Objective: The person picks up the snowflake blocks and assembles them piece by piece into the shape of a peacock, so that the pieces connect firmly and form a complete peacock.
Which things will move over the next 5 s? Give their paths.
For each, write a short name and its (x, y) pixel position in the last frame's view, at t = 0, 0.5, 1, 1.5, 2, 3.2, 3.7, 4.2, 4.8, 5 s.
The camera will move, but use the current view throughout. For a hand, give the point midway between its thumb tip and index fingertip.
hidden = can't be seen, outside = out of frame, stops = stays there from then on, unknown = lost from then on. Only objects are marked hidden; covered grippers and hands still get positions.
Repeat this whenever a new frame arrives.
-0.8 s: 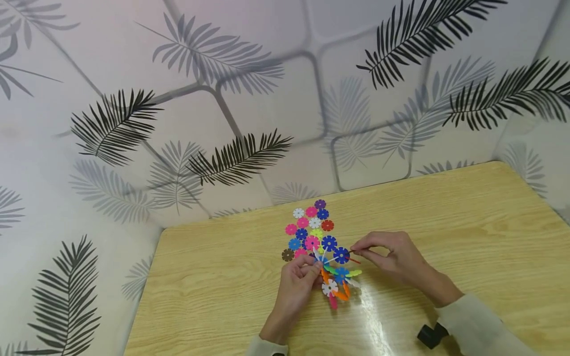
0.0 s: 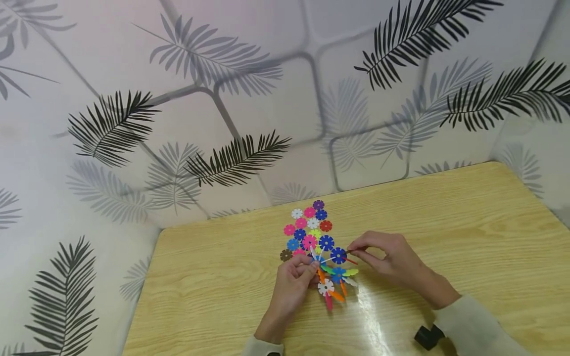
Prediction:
brown snowflake block: (349, 251) (350, 252) (346, 240) (350, 244) (350, 244) hidden (351, 253) (352, 266) (354, 259) (358, 261)
red snowflake block: (326, 225) (326, 225) (326, 225) (326, 225) (326, 225) (341, 240) (347, 246) (346, 256) (346, 249) (352, 251)
right hand: (349, 247) (348, 247) (348, 236) (334, 256) (333, 256) (334, 235) (348, 239) (346, 251) (344, 239) (333, 228)

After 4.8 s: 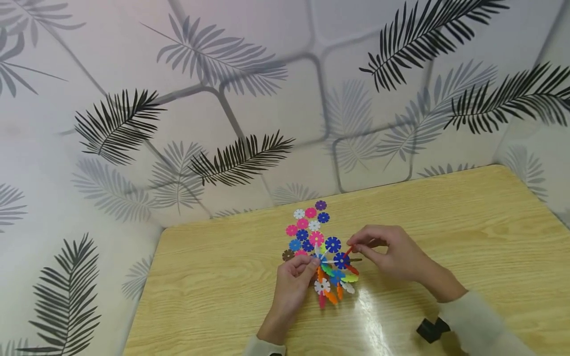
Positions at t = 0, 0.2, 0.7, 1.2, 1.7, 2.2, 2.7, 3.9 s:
multicolored snowflake block peacock assembly: (332, 270) (335, 270) (337, 274) (338, 273) (323, 264) (323, 262) (323, 265) (331, 271)
brown snowflake block: (356, 260) (360, 262) (362, 267) (363, 266) (344, 257) (343, 250) (345, 253) (355, 269)
red snowflake block: (349, 250) (354, 252) (350, 251) (345, 250) (341, 249) (337, 243) (340, 244) (351, 258)
dark blue snowflake block: (323, 218) (323, 218) (323, 218) (323, 218) (323, 218) (325, 222) (335, 224) (346, 245)
right hand: (347, 240) (336, 229) (320, 243) (319, 240) (322, 225) (325, 220) (336, 223) (344, 241)

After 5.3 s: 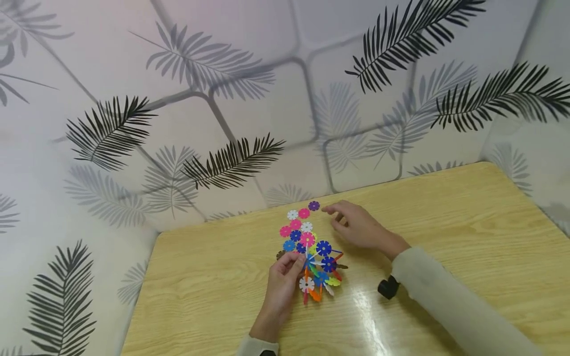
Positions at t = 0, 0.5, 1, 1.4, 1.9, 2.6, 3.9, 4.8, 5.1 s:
brown snowflake block: (343, 267) (342, 273) (342, 274) (344, 276) (346, 283) (346, 286) (344, 286) stops
red snowflake block: (338, 256) (341, 265) (340, 264) (342, 266) (345, 272) (347, 275) (345, 276) stops
dark blue snowflake block: (337, 251) (340, 258) (339, 258) (341, 260) (344, 263) (346, 265) (344, 269) stops
purple snowflake block: (313, 206) (314, 210) (327, 225) (342, 246) (344, 253) (344, 255) (344, 259) stops
yellow snowflake block: hidden (309, 237) (309, 237) (309, 237) (309, 237) (309, 237) (310, 238) (325, 239) (334, 248)
right hand: (325, 213) (313, 209) (327, 220) (342, 239) (344, 247) (343, 249) (310, 232) (323, 234) (335, 238)

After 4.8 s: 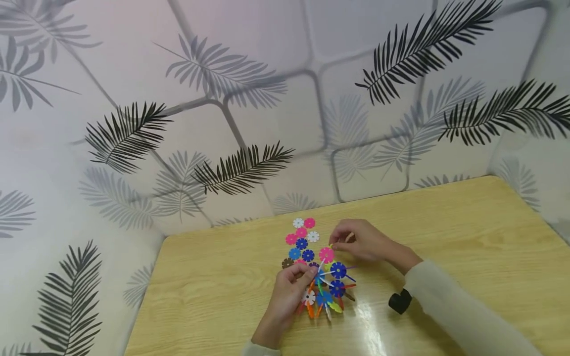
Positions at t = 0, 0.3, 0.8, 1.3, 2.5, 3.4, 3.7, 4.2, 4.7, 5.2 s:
multicolored snowflake block peacock assembly: (328, 284) (328, 286) (329, 289) (328, 288) (325, 286) (332, 288) (333, 287) (335, 294) stops
purple snowflake block: (351, 268) (352, 270) (354, 280) (350, 274) (348, 276) hidden hidden hidden (356, 274) (357, 280)
yellow snowflake block: (331, 246) (341, 256) (348, 267) (346, 265) (341, 265) hidden hidden (351, 267) stops
pink snowflake block: (309, 223) (309, 223) (309, 223) (309, 223) (309, 223) (309, 223) (309, 223) (309, 223) (325, 230) (342, 251)
right hand: (330, 242) (341, 246) (348, 259) (346, 258) (341, 259) (323, 255) (323, 248) (310, 218) (322, 227) (341, 243)

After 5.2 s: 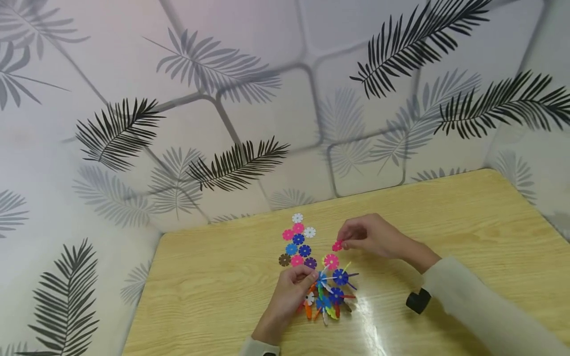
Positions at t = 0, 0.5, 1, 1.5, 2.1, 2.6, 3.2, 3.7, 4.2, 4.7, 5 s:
purple snowflake block: (354, 275) (356, 279) (356, 280) (356, 280) (355, 281) (355, 288) (353, 278) (354, 277) (355, 275) (355, 279) (355, 284)
pink snowflake block: (338, 246) (341, 253) (343, 257) (342, 255) (342, 254) (340, 262) (337, 251) stops
yellow snowflake block: (325, 261) (325, 261) (325, 261) (325, 261) (325, 261) (325, 261) (326, 259) (341, 250) (350, 254) (344, 258) (344, 261)
right hand: (338, 239) (341, 247) (342, 250) (341, 248) (341, 248) (340, 255) (327, 251) (337, 249) (351, 248) (346, 253) (345, 257)

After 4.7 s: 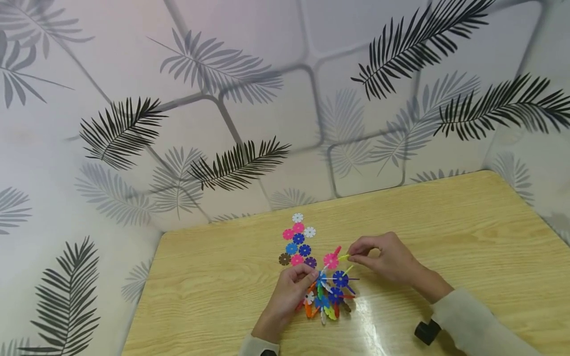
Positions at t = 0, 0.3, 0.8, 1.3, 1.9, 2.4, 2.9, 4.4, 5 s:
multicolored snowflake block peacock assembly: (329, 288) (328, 290) (330, 291) (334, 288) (333, 276) (337, 285) (339, 295) stops
yellow snowflake block: (349, 268) (350, 272) (352, 273) (352, 264) (339, 248) (328, 254) hidden hidden hidden
pink snowflake block: (338, 250) (337, 252) (339, 253) (336, 247) (321, 240) (309, 259) (309, 299) stops
yellow snowflake block: (344, 257) (343, 260) (343, 260) (341, 255) (328, 244) (317, 255) (313, 292) stops
left hand: (318, 267) (319, 268) (320, 269) (321, 268) (319, 264) (325, 280) (333, 302) (286, 254) (297, 250)
right hand: (346, 253) (345, 256) (345, 257) (344, 248) (358, 244) (359, 244) (339, 239) (315, 242) (311, 257)

